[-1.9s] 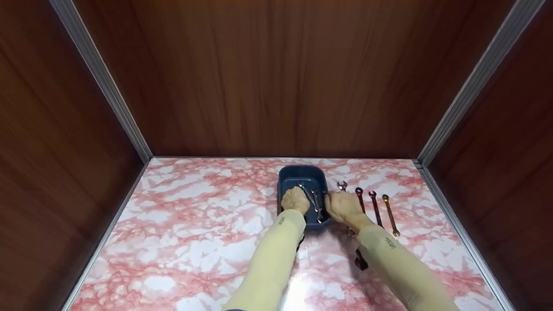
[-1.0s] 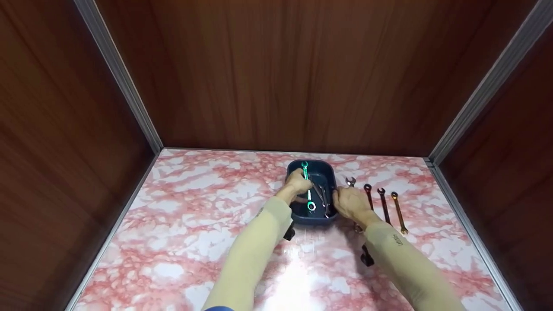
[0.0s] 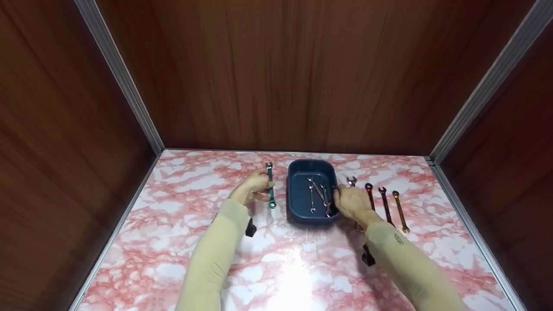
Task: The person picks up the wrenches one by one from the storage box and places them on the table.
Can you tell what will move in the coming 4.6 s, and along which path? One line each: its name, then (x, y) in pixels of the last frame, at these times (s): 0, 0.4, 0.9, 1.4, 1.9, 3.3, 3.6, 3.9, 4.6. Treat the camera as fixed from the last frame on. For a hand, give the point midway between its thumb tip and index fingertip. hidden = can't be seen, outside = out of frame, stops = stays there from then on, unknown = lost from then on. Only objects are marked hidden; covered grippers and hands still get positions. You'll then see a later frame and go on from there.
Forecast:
green combination wrench: (270, 186) (249, 191) (230, 199) stops
left hand: (278, 177) (255, 180) (236, 189) (235, 194) (235, 195) (265, 187) (277, 183) (290, 179) (310, 182)

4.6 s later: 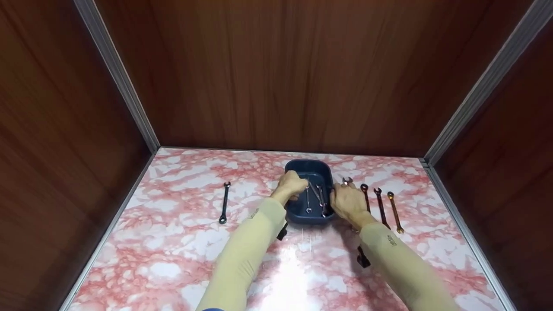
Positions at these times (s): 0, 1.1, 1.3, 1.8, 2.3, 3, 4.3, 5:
small silver open-end wrench: (308, 200) hidden hidden hidden (310, 196) (299, 180) (254, 190) (247, 199)
left hand: (307, 182) (314, 188) (314, 188) (315, 190) (315, 186) (304, 175) (259, 186) (251, 194)

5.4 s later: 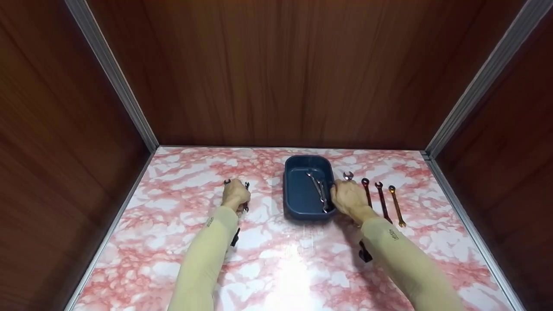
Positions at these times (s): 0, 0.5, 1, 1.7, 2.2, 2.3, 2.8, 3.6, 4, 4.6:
left hand: (250, 194) (249, 196) (250, 187) (287, 178) (307, 175) (310, 176) (320, 187) (327, 190) (324, 191) (321, 190)

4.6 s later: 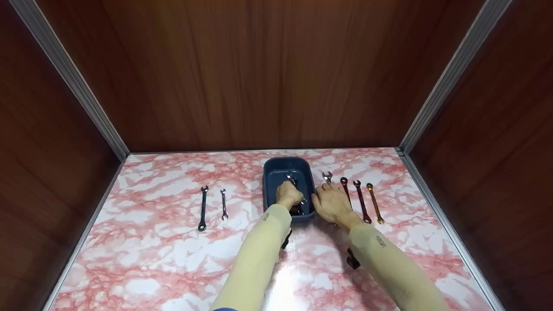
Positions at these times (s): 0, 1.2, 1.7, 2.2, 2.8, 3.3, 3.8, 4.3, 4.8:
large silver open-end wrench: (297, 194) (286, 183) (269, 184) (248, 188) (219, 195) (198, 200) (188, 208) stops
left hand: (301, 191) (291, 177) (275, 176) (253, 180) (225, 186) (205, 193) (193, 200) (193, 203) (194, 207)

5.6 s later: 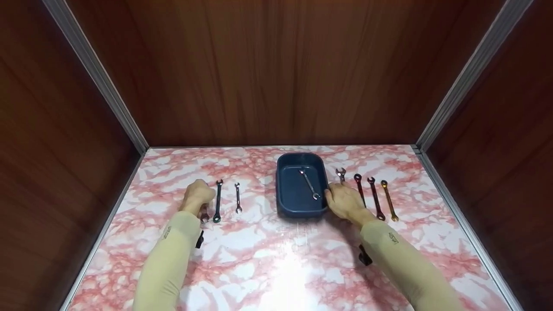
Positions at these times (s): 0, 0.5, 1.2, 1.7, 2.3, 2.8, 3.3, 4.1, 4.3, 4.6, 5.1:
left hand: (214, 191) (231, 182) (253, 182) (277, 174) (297, 171) (310, 181) (311, 183) (308, 181) (310, 183) stops

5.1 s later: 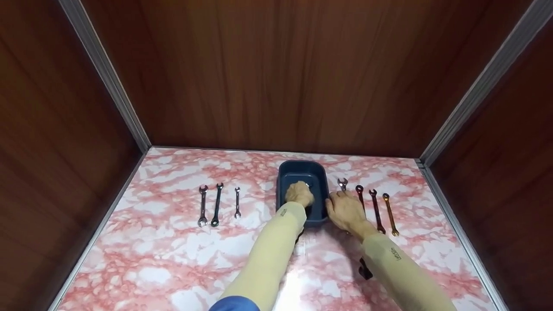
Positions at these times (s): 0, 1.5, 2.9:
medium silver open-end wrench: (304, 194) (283, 173) (255, 199)
left hand: (313, 194) (289, 170) (261, 193)

